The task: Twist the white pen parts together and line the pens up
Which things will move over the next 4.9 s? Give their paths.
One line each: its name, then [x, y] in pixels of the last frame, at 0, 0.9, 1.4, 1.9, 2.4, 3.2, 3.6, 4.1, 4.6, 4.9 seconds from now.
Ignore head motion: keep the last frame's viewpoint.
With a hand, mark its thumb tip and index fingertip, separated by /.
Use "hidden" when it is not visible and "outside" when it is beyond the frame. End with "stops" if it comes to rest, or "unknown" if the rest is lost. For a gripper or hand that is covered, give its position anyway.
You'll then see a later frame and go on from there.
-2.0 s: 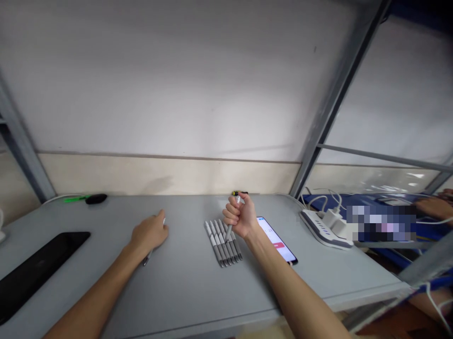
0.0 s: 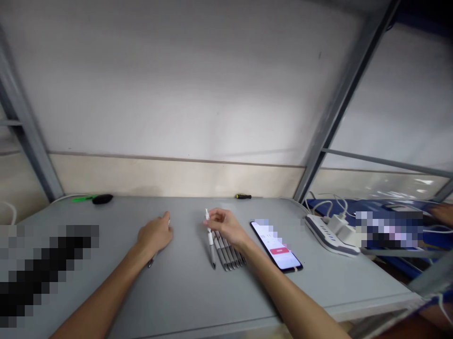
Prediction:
white pen with gray grip: [210, 238] [214, 248] stops
white pen with gray grip: [159, 244] [159, 244] [161, 243] [180, 231] [200, 218] [197, 216] [199, 217] stops
left hand: [168, 227]/[169, 224] [168, 228]/[170, 224] [171, 228]/[172, 225] [187, 228]/[189, 225] [196, 222]/[196, 222] [186, 218]/[188, 226] [191, 218]/[192, 224] [191, 218]/[191, 226] [193, 220]/[193, 224] [194, 221]/[195, 225]
right hand: [203, 222]/[208, 221] [206, 239]/[207, 229] [206, 235]/[206, 224] [203, 231]/[202, 220] [210, 212]/[211, 224] [211, 215]/[212, 218] [209, 218]/[209, 217] stops

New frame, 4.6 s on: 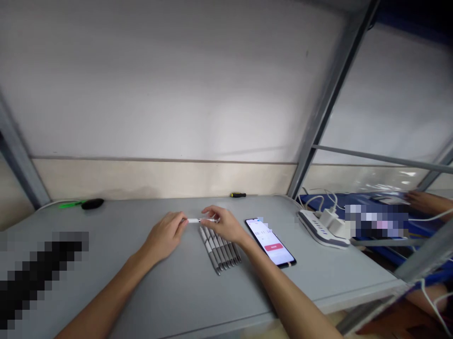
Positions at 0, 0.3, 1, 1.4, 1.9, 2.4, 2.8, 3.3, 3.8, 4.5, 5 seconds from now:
white pen with gray grip: [194, 220] [194, 220] [194, 222] [194, 223] [204, 208] [205, 209] [200, 218] [196, 224] [198, 219] stops
left hand: [187, 221]/[187, 226] [187, 223]/[189, 226] [189, 224]/[189, 231] [190, 225]/[191, 230] [187, 219]/[194, 212] [186, 218]/[191, 216] [189, 223]/[194, 222] [189, 224]/[190, 232] [181, 213]/[179, 225] [185, 216]/[183, 215] [185, 217]/[184, 218]
right hand: [203, 220]/[204, 220] [203, 219]/[204, 220] [204, 224]/[202, 224] [201, 225]/[197, 222] [213, 209]/[210, 206] [214, 211]/[210, 209] [207, 219]/[203, 217] [200, 226]/[196, 224] [204, 220]/[200, 221] [205, 218]/[200, 221] [205, 217]/[211, 232]

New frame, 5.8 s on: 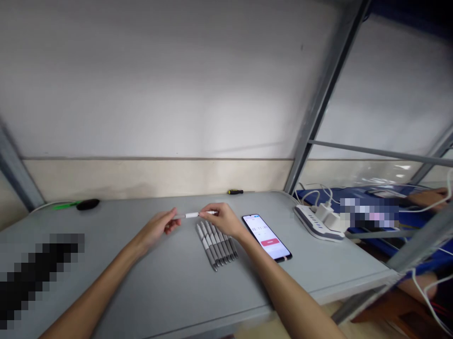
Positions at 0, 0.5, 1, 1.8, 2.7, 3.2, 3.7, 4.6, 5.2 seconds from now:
white pen with gray grip: [194, 215] [193, 217] [201, 212] [224, 211] [225, 213] [230, 216] [233, 235] hidden hidden
left hand: [179, 210]/[180, 226] [176, 217]/[175, 227] [185, 219]/[185, 223] [185, 225]/[185, 229] [186, 229]/[186, 232] [186, 229]/[186, 233] [186, 231]/[184, 237] stops
right hand: [201, 213]/[201, 219] [199, 215]/[200, 225] [206, 207]/[205, 209] [223, 193]/[222, 186] [223, 192]/[222, 191] [222, 201]/[223, 200] [227, 215]/[228, 215] [197, 234]/[213, 214] [208, 233]/[208, 221]

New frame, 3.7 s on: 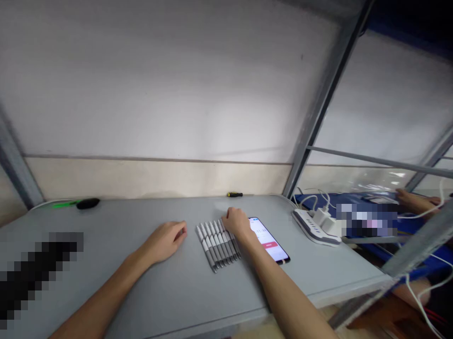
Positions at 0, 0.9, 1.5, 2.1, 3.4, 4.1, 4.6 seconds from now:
bunch of white pens: [219, 244] [219, 245] [220, 245] [221, 245] [220, 246] [211, 233] [200, 232]
left hand: [186, 232]/[184, 239] [186, 235]/[184, 241] [187, 234]/[183, 241] [186, 235]/[183, 242] [187, 235]/[183, 242] [200, 230]/[200, 239] [209, 255]/[211, 230]
right hand: [226, 217]/[227, 218] [197, 236]/[212, 216] [208, 234]/[208, 223] [210, 237]/[205, 220] [206, 236]/[199, 222] [207, 217]/[211, 202] [196, 226]/[195, 210]

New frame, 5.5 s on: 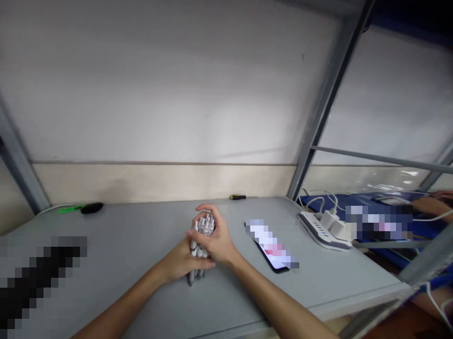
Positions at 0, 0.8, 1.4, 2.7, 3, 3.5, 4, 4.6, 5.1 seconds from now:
bunch of white pens: [201, 245] [200, 245] [198, 233] [184, 234] [184, 235] [180, 233] [186, 244] [170, 243] [165, 246]
white pen with gray grip: hidden hidden hidden hidden hidden [211, 226] [213, 237] stops
left hand: [214, 264]/[215, 240] [211, 260]/[209, 260] [205, 252]/[209, 234] [203, 234]/[201, 232] [201, 230]/[197, 236] [197, 226]/[189, 236] [199, 243]/[195, 241] [181, 232]/[171, 227] [176, 228]/[170, 221]
right hand: [189, 234]/[198, 212] [189, 235]/[188, 221] [183, 243]/[190, 215] [192, 223]/[189, 221] [193, 222]/[194, 226] [208, 208]/[206, 208] [192, 222]/[196, 216] [196, 225]/[199, 217] [195, 229]/[197, 219]

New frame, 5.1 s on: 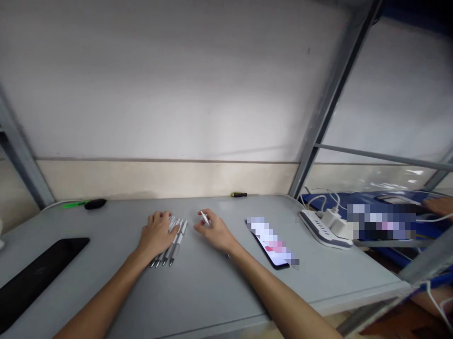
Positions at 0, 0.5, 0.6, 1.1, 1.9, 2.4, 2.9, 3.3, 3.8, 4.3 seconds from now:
white pen with gray grip: [214, 234] [202, 242] [202, 242] [199, 240] [214, 231] [205, 231] [204, 227] [196, 215] [189, 221] [189, 220]
left hand: [177, 224]/[172, 217] [181, 226]/[181, 219] [181, 225]/[180, 220] [179, 226]/[180, 218] [177, 230]/[178, 217] [179, 234]/[184, 224] [175, 234]/[179, 225] [184, 231]/[188, 220] [182, 221]/[185, 226] [181, 220]/[182, 228]
right hand: [196, 226]/[198, 216] [187, 244]/[180, 229] [187, 245]/[180, 229] [186, 247]/[176, 228] [204, 210]/[201, 212] [208, 210]/[208, 213] [210, 208]/[210, 210] [212, 206]/[213, 208] [200, 216]/[202, 231] [199, 221]/[196, 219]

